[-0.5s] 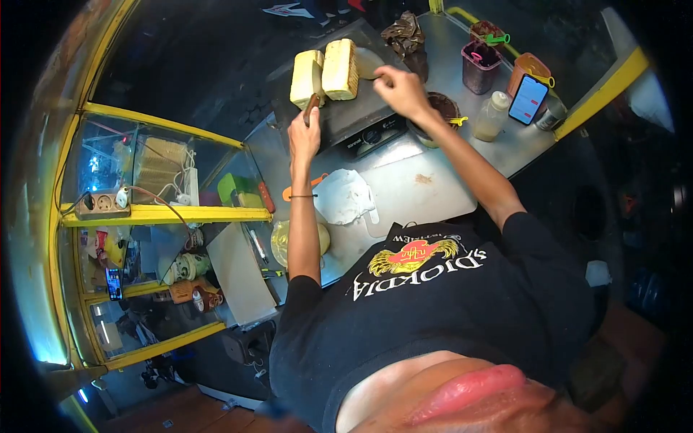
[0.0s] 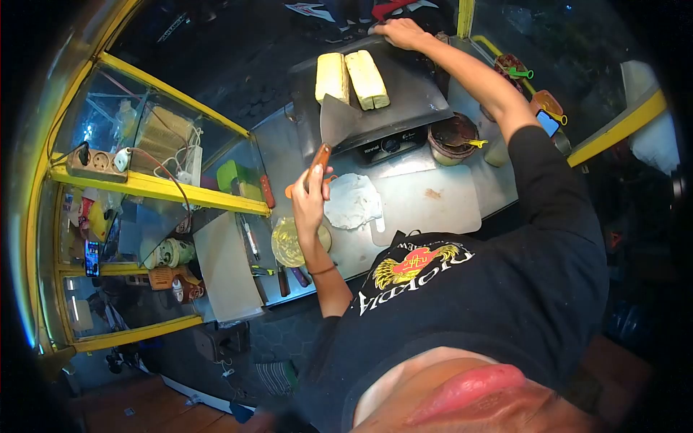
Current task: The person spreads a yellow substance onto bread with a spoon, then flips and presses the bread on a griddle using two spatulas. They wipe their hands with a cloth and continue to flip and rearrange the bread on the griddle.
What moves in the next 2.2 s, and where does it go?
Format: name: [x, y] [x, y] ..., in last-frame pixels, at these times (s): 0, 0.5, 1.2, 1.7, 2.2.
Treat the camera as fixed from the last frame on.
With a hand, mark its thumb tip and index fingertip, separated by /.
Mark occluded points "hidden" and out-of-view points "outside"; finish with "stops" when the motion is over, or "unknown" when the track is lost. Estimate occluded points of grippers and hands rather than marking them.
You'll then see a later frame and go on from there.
wooden-handled metal spatula: [332, 132] [322, 131] [359, 100] [378, 74] [295, 105]
metal spatula: hidden hidden [392, 70] [401, 46] [387, 53]
thick yellow bread loaf: [367, 79] [367, 79] [373, 75] [387, 56] [376, 60]
left hand: [319, 163]/[331, 169] [319, 161]/[331, 163] [362, 113]/[360, 123] [386, 80]/[378, 91] [302, 108]/[298, 119]
right hand: [386, 32]/[380, 28] [371, 42]/[370, 37] [388, 54]/[393, 53] [404, 50]/[407, 47] [402, 67]/[400, 60]

